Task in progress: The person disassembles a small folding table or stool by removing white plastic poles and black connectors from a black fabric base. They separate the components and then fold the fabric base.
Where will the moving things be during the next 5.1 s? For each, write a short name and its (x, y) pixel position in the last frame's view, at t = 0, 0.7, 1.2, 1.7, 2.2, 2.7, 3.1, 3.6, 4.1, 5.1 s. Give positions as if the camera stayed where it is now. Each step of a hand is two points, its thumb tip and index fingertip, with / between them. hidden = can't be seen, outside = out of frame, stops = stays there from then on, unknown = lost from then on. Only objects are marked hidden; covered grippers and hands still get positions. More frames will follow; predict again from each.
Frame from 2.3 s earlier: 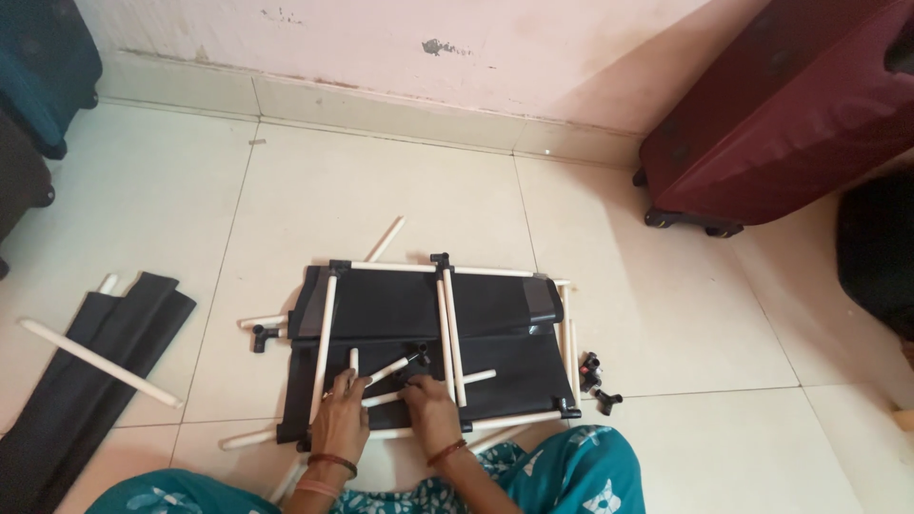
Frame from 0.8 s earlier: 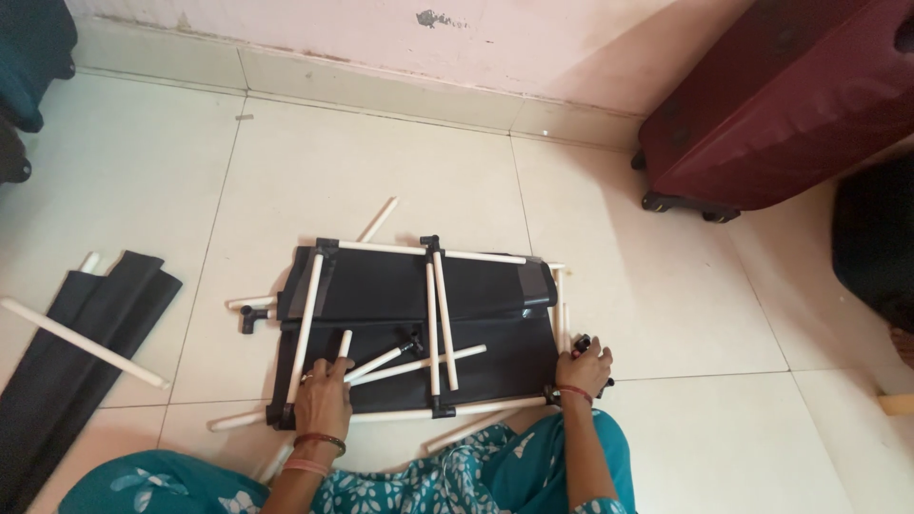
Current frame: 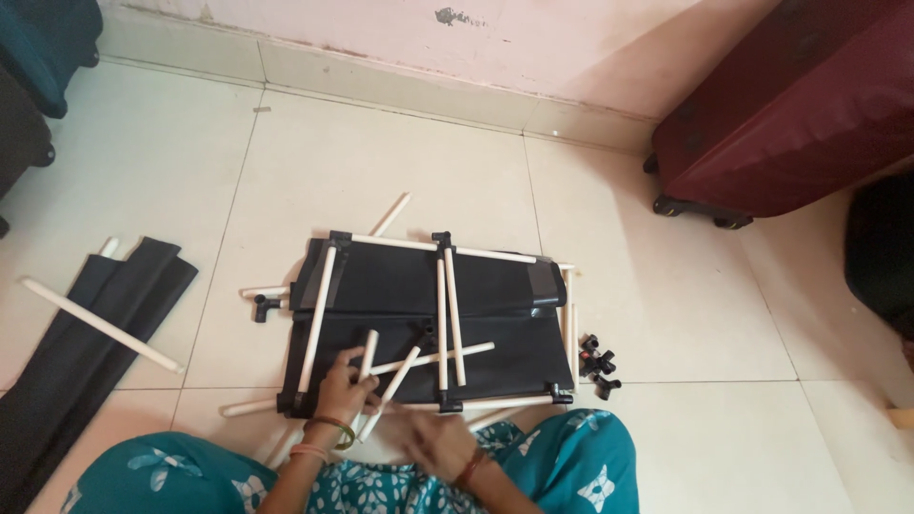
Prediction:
white plastic pole: (363, 374) (376, 394) (374, 398) (367, 388) (352, 380) (352, 382) (343, 381) (354, 382) stops
short white plastic pole: (388, 394) (404, 387) (429, 419) (423, 427) (417, 396) (424, 388) (420, 388) (423, 401) (418, 400) (428, 388)
black plastic connector: (426, 337) (433, 319) (455, 356) (436, 354) (372, 358) (377, 357) (375, 357) (378, 374) (372, 382) (390, 361)
left hand: (375, 379)/(364, 349) (406, 398)/(391, 361) (406, 404)/(396, 367) (395, 379)/(383, 366) (381, 364)/(376, 340) (379, 361)/(380, 349) (374, 357)/(370, 350) (376, 356)/(387, 350) (377, 357)/(373, 384) (381, 356)/(383, 373)
right hand: (405, 442)/(397, 408) (411, 414)/(402, 405) (405, 420)/(408, 429) (423, 405)/(406, 413) (437, 408)/(420, 419) (443, 405)/(432, 407) (438, 403)/(427, 404) (447, 407)/(443, 435) (432, 412)/(457, 425) (443, 397)/(460, 429)

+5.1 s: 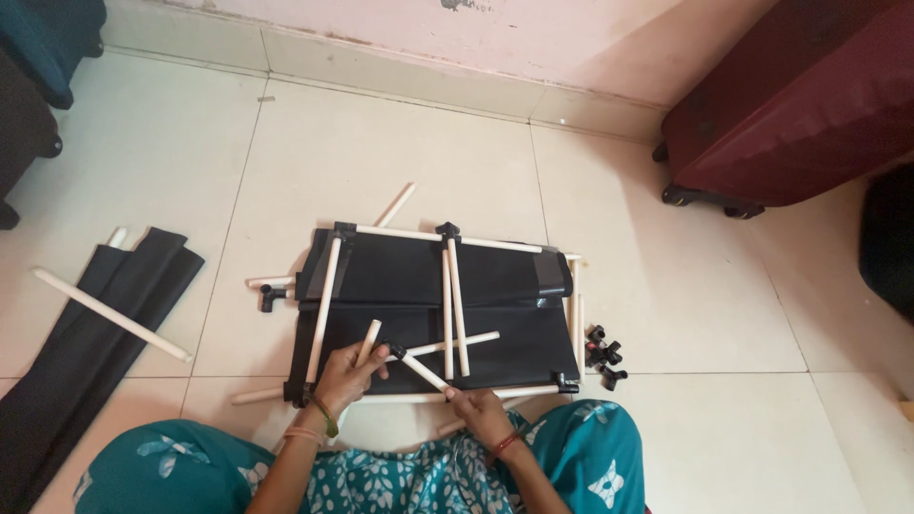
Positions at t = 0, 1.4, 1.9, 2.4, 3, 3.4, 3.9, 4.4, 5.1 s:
white plastic pole: (358, 366) (350, 382) (339, 378) (343, 377) (361, 383) (370, 398) (351, 385) (353, 383) (355, 379)
short white plastic pole: (433, 378) (417, 387) (481, 342) (592, 326) (570, 334) stops
black plastic connector: (394, 351) (377, 349) (365, 339) (364, 356) (381, 361) (398, 386) (595, 333) hidden hidden
left hand: (385, 346)/(387, 363) (368, 345)/(382, 336) (357, 331)/(361, 335) (359, 352)/(353, 340) (373, 350)/(380, 346) (394, 367)/(403, 358) (364, 351)/(372, 345) (368, 355)/(368, 344) (372, 355)/(366, 337)
right hand: (448, 387)/(464, 419) (427, 401)/(442, 430) (484, 368)/(492, 382) (588, 350)/(599, 344) (534, 351)/(536, 337) (400, 409)/(399, 375) (597, 335)/(597, 324) (569, 339)/(571, 327) (466, 356)/(468, 346)

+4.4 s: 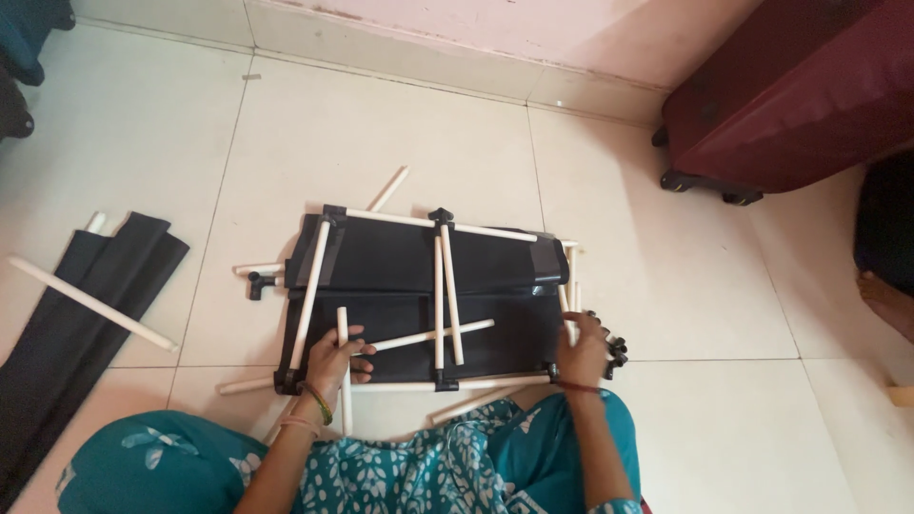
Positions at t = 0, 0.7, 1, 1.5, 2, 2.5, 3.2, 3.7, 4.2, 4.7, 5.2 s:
white plastic pole: (346, 371) (347, 368) (362, 357) (397, 342) stops
long white plastic pole: (451, 294) (455, 294) (457, 289) (454, 295) (490, 293) (411, 355) (420, 358) (434, 354) (423, 363) (425, 361) (416, 364)
black plastic connector: (441, 216) (441, 217) (434, 215) (444, 220) (463, 212) (339, 328) (352, 333) (367, 328) (352, 346) (356, 329) (346, 342)
left hand: (361, 343)/(361, 331) (365, 343)/(359, 325) (365, 343)/(345, 315) (368, 345)/(364, 323) (361, 337)/(365, 323) (334, 311)/(347, 300) (358, 318)/(361, 329) (370, 325)/(371, 315) (355, 319)/(364, 356) (355, 320)/(360, 313) (348, 320)/(347, 324)
right hand: (565, 327)/(568, 315) (461, 344)/(463, 334) (471, 343)/(473, 332) (463, 349)/(468, 336) (507, 355)/(499, 354) (475, 374)/(463, 387) (467, 378)/(463, 377) (476, 357)/(485, 376) (476, 362)/(485, 375) (450, 378)/(470, 387) (446, 381)/(472, 388)

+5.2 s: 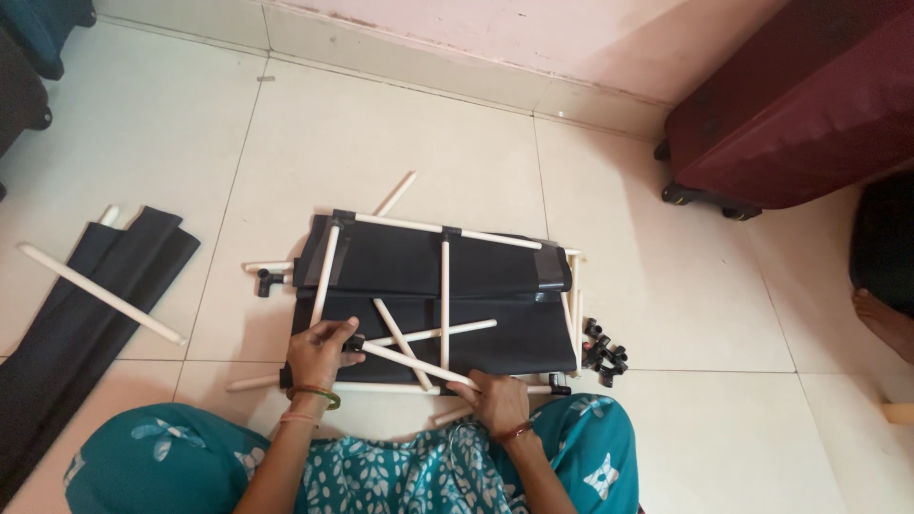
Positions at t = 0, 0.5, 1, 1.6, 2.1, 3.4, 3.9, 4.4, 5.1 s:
long white plastic pole: (421, 366) (419, 365) (421, 364) (447, 339) (535, 303) (575, 314) stops
black plastic connector: (353, 343) (366, 320) (351, 338) (347, 341) (349, 348) (397, 390) (431, 435) stops
white pole frame with black joints: (444, 306) (444, 306) (444, 306) (444, 306) (444, 306) (444, 306) (447, 297) (451, 294) (449, 286)
long white plastic pole: (320, 296) (320, 296) (320, 296) (320, 296) (320, 296) (320, 296) (320, 296) (329, 288) (331, 279)
black plastic corner connector: (287, 378) (287, 378) (287, 378) (287, 378) (287, 378) (287, 378) (287, 378) (306, 369) (328, 359)
black plastic corner connector: (560, 385) (560, 385) (560, 385) (560, 385) (560, 385) (560, 385) (572, 381) (577, 378) (568, 360)
left hand: (355, 320)/(354, 325) (358, 329)/(364, 301) (351, 317)/(346, 324) (349, 319)/(353, 326) (350, 321)/(354, 324) (407, 380)/(411, 373) (409, 367)/(411, 358) (336, 333)/(312, 318) (331, 323)/(333, 324)
right hand: (450, 384)/(475, 392) (454, 387)/(473, 416) (451, 385)/(469, 393) (479, 368)/(479, 362) (533, 347)/(536, 345) (440, 397)/(447, 352) (451, 389)/(446, 358) (451, 380)/(456, 356) (470, 369)/(477, 357)

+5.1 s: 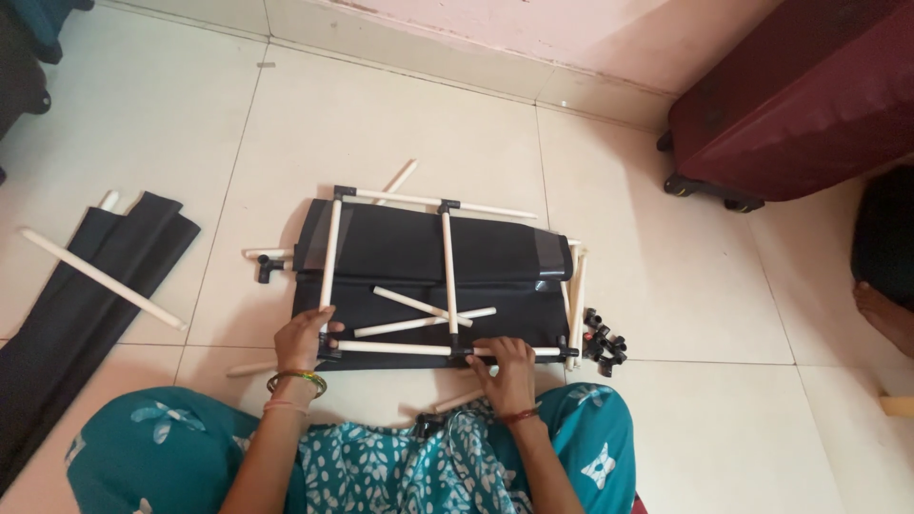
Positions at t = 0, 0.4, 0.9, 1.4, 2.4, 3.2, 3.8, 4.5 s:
long white plastic pole: (330, 267) (344, 272) (356, 275) (352, 282) (364, 278) (431, 312) (523, 286) (586, 307)
black plastic corner connector: (327, 347) (346, 349) (371, 352) (374, 364) (584, 330) hidden hidden hidden
black plastic corner connector: (568, 350) (577, 344) (584, 332) (584, 330) hidden hidden hidden (580, 330)
left hand: (330, 311)/(332, 312) (351, 313)/(364, 322) (367, 327)/(384, 326) (357, 315)/(376, 303) (356, 330)/(346, 316) (396, 351)/(397, 342) (400, 356)/(395, 331) (401, 368)/(401, 356)
right hand: (470, 358)/(477, 346) (438, 371)/(441, 365) (399, 354)/(352, 365) (394, 357)/(357, 366) (581, 332)/(583, 319) (543, 336)/(552, 309) (552, 330)/(558, 321) (587, 336)/(605, 325)

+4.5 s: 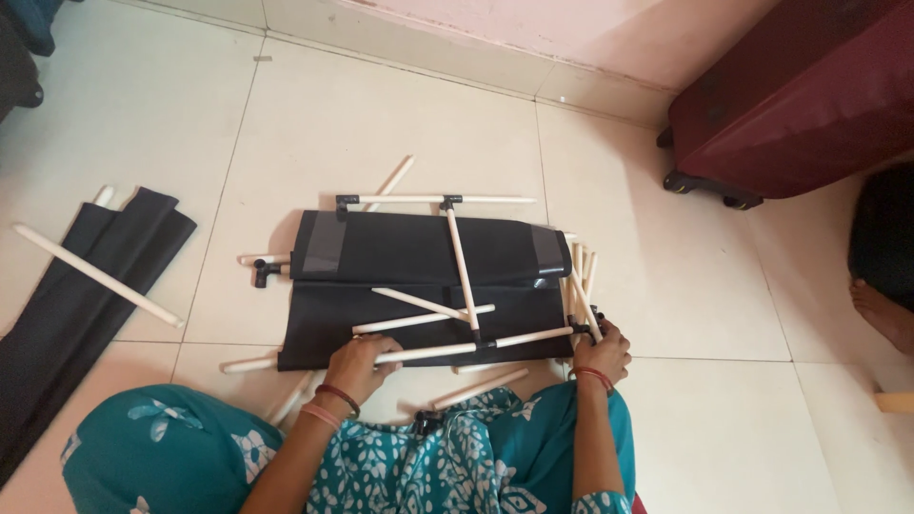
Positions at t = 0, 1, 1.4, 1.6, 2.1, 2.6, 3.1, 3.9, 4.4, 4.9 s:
white pole frame with black joints: (463, 270) (433, 241) (446, 241) (439, 245) (435, 249) (426, 247) (429, 249) (426, 247) (413, 259) (413, 257)
black plastic corner connector: (578, 328) (549, 320) (578, 308) (566, 322) (552, 334) (554, 330) (547, 336) (566, 327) (559, 322) (559, 322)
left hand: (399, 365)/(399, 353) (321, 296)/(335, 296) (338, 299)/(357, 300) (325, 297)/(346, 299) (336, 300)/(339, 299) (329, 298)/(328, 303) (331, 299)/(333, 304) (326, 299)/(328, 302) (332, 301)/(337, 292) (352, 309)/(350, 291)
right hand: (585, 334)/(603, 323) (555, 320)/(555, 321) (589, 314)/(580, 314) (588, 312)/(569, 325) (546, 324)/(542, 334) (538, 332)/(544, 324) (543, 326)/(544, 318) (561, 331)/(562, 315) (479, 360)/(466, 374) (430, 356)/(426, 362)

